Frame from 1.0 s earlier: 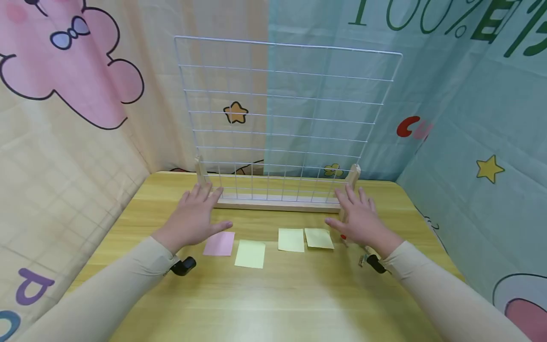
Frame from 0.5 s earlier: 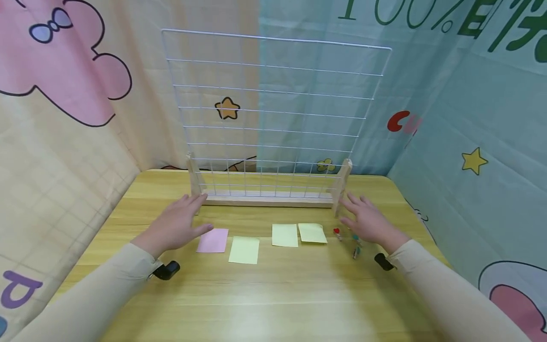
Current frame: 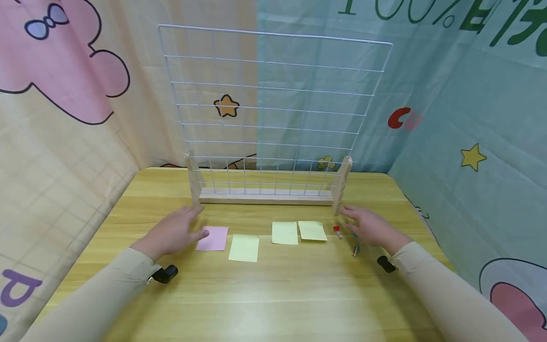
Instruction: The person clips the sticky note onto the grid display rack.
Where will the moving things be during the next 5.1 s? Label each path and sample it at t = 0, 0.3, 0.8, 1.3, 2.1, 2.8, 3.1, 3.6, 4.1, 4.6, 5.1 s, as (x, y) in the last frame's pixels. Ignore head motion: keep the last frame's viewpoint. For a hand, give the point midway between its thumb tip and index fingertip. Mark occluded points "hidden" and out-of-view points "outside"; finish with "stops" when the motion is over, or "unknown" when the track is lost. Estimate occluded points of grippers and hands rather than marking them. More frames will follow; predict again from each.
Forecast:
pink sticky note: (213, 238) (213, 238) (213, 238) (213, 238) (213, 238) (213, 238) (212, 238) (211, 238) (212, 234) (216, 216) (220, 196)
red heart clothespin: (338, 231) (338, 231) (338, 231) (338, 231) (337, 233) (338, 233) (338, 232) (337, 230) (331, 223) (320, 214) (299, 200)
left hand: (202, 220) (203, 226) (203, 230) (204, 233) (205, 233) (204, 234) (204, 235) (203, 235) (204, 228) (206, 217) (209, 194)
right hand: (341, 219) (337, 224) (336, 229) (334, 232) (333, 233) (337, 234) (337, 234) (335, 232) (330, 226) (318, 214) (299, 199)

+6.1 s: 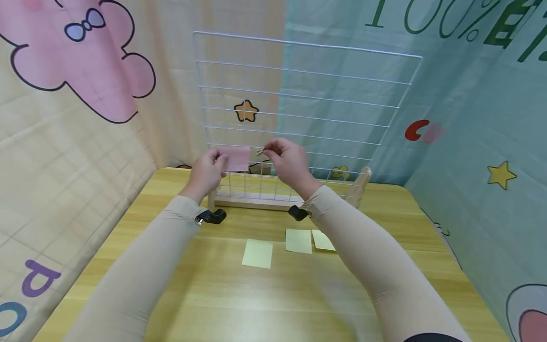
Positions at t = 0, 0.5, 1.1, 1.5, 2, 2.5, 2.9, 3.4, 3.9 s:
red heart clothespin: (261, 151) (243, 141) (241, 141) stops
right hand: (261, 151) (241, 139) (239, 139) (238, 139) (237, 139) (236, 140) stops

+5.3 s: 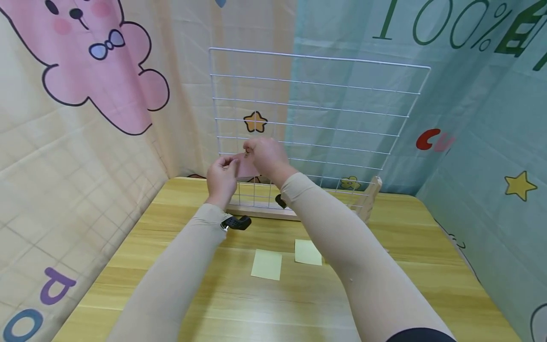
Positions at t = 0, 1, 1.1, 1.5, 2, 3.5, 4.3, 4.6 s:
left hand: (235, 158) (235, 158) (235, 158) (229, 158) (239, 188) (255, 252) (257, 257) (257, 257)
right hand: (246, 152) (244, 152) (244, 152) (250, 150) (306, 192) (377, 242) (378, 246) (378, 248)

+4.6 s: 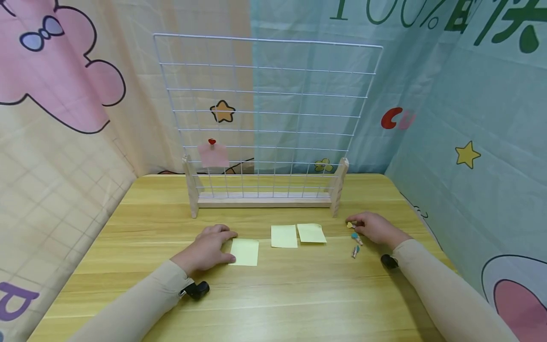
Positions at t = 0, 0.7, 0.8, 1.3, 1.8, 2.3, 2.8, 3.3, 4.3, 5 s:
yellow sticky note: (244, 253) (244, 253) (245, 252) (245, 251) (244, 251) (245, 212) (247, 182) (247, 166) (247, 157) (248, 157)
yellow heart clothespin: (350, 225) (352, 221) (351, 219) (341, 215) (323, 210) (305, 193) (288, 177) (273, 158) (256, 146) (256, 144)
left hand: (234, 248) (235, 249) (235, 249) (234, 251) (232, 244) (231, 209) (234, 181) (235, 162) (238, 152) (237, 151)
right hand: (350, 226) (351, 222) (351, 220) (340, 218) (321, 212) (302, 192) (288, 175) (272, 156) (255, 143) (255, 140)

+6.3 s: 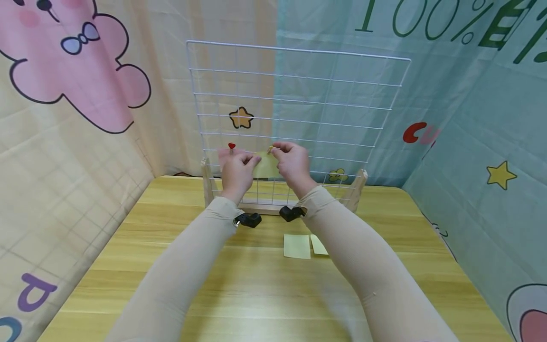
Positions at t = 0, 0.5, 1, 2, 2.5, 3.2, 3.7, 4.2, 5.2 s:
left hand: (257, 157) (256, 159) (256, 158) (257, 159) (257, 159) (256, 159) (254, 161) (252, 171) (263, 222)
right hand: (269, 147) (268, 146) (267, 146) (267, 147) (267, 145) (268, 144) (284, 158) (318, 179) (377, 227)

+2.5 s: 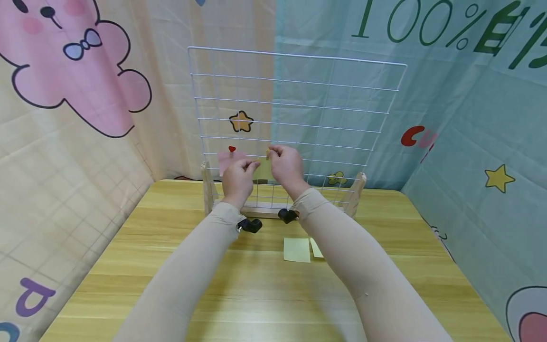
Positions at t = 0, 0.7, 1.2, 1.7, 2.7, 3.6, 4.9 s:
left hand: (256, 163) (255, 163) (254, 164) (251, 174) (263, 225) (273, 234) (288, 242)
right hand: (267, 148) (268, 148) (283, 161) (317, 182) (376, 230) (382, 240) (371, 252)

